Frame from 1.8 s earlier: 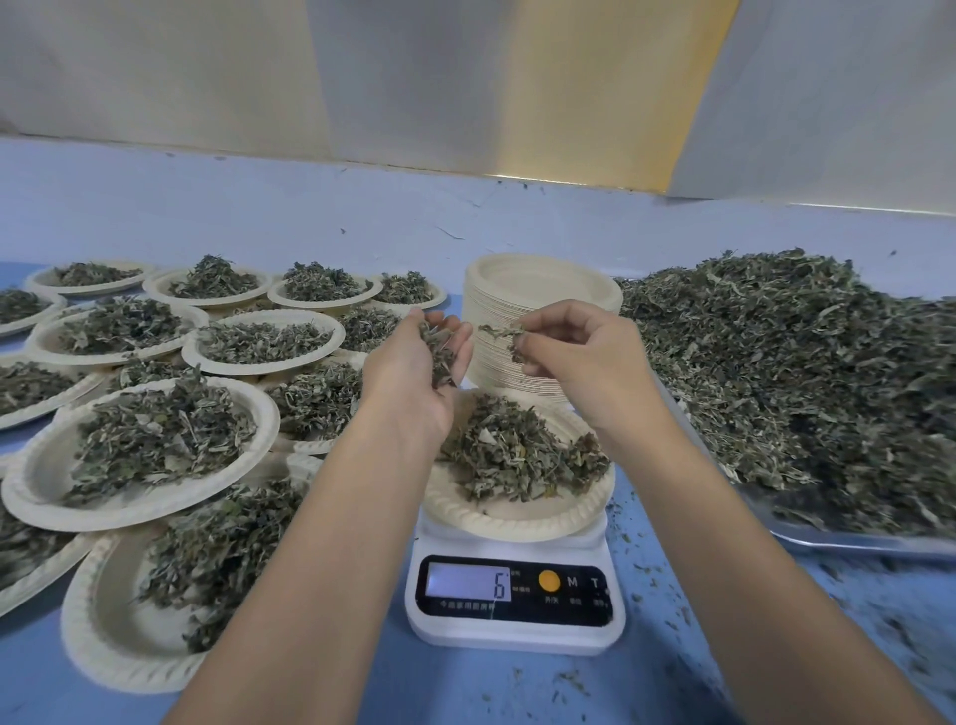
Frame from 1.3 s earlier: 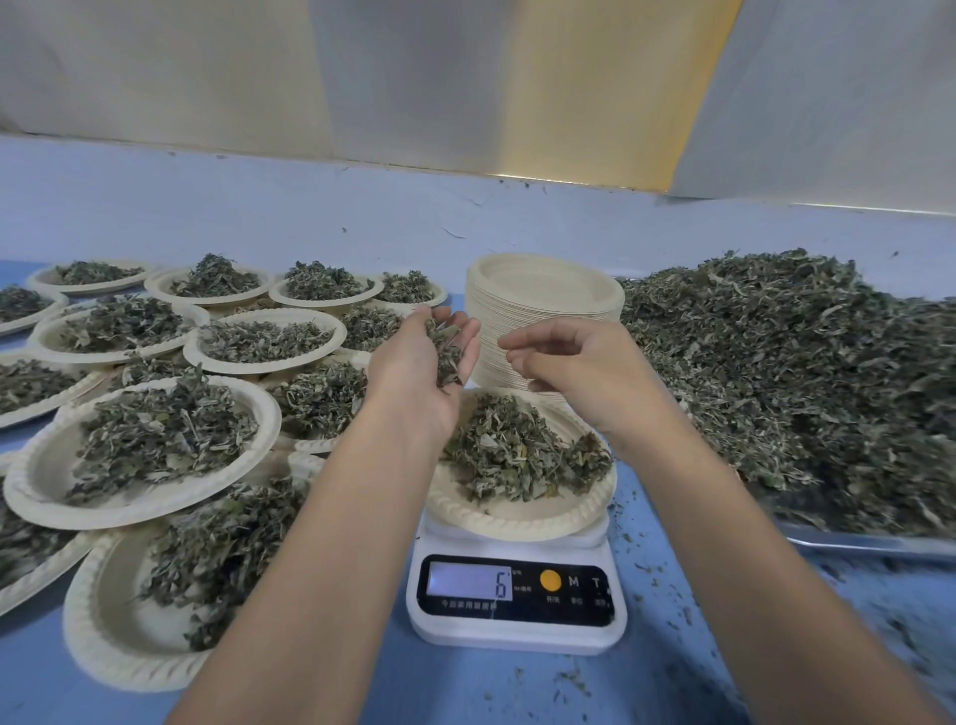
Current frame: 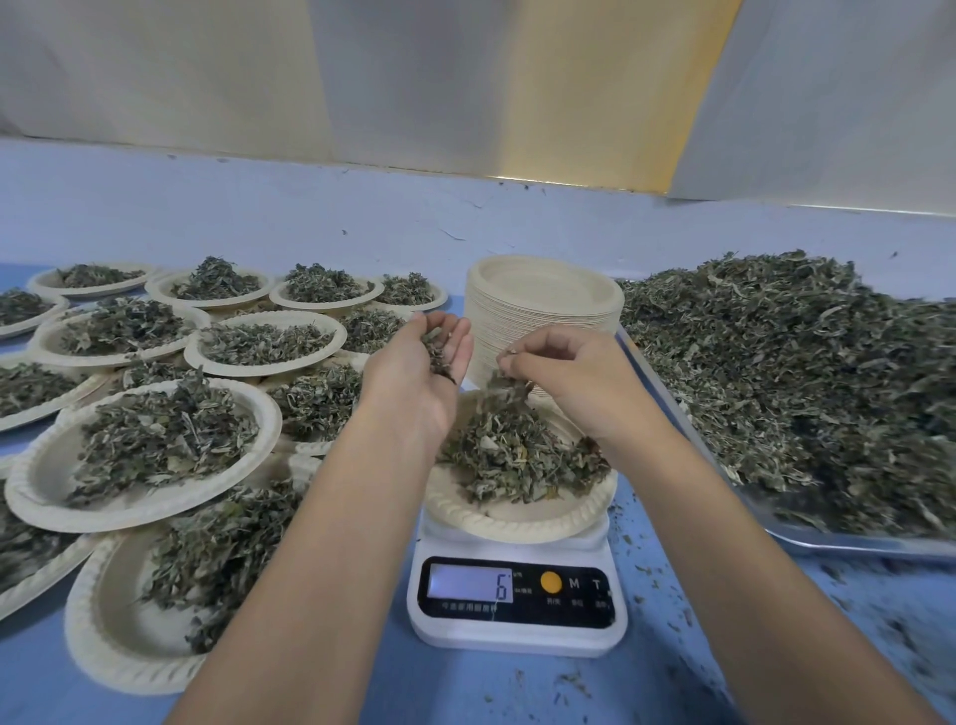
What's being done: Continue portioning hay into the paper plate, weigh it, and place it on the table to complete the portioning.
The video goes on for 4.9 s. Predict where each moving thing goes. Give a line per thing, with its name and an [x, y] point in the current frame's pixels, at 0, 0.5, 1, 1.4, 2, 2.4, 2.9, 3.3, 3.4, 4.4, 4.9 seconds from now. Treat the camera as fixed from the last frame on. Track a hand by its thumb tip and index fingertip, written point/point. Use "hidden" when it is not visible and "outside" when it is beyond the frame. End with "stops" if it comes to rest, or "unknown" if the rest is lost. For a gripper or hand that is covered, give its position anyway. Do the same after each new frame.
small handful of hay: [436, 350] [439, 351] [442, 350] [438, 351] [482, 333] hidden hidden hidden hidden [515, 339] [658, 352]
left hand: [424, 313]/[445, 315] [427, 311]/[451, 314] [432, 312]/[454, 310] [427, 315]/[448, 313] [474, 293]/[499, 297] [498, 295]/[532, 309] [446, 301]/[479, 302] [438, 304]/[471, 305] [437, 306]/[469, 304] [514, 297]/[547, 296] [660, 315]/[687, 315]
right hand: [494, 361]/[503, 367] [503, 335]/[505, 332] [512, 316]/[515, 309] [502, 361]/[498, 353] [470, 342]/[480, 302] [487, 341]/[514, 331] [509, 353]/[521, 346] [493, 376]/[500, 373] [495, 377]/[497, 376] [534, 315]/[538, 319] [700, 339]/[685, 331]

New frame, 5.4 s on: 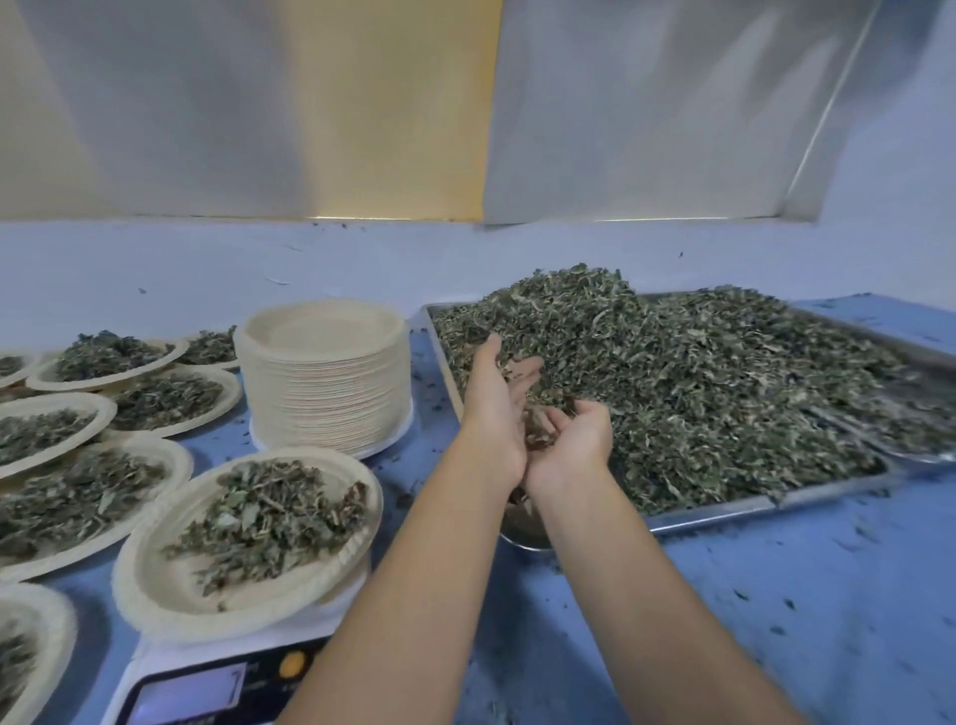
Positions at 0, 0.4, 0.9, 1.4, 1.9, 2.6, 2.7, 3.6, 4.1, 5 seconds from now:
paper plate with hay: [251, 538] [251, 538] [251, 538] [251, 538] [251, 538] [235, 523] [213, 517] outside outside outside
left hand: [512, 334]/[559, 358] [577, 388]/[573, 384] [518, 367]/[528, 363] [325, 349]/[361, 330] [118, 433]/[177, 419] [167, 451]/[192, 440] [161, 460]/[178, 450] outside outside outside
right hand: [564, 392]/[543, 393] [558, 401]/[550, 390] [544, 405]/[543, 375] [411, 390]/[390, 374] [374, 424]/[344, 411] [358, 420]/[337, 397] [339, 409]/[320, 387] outside outside outside

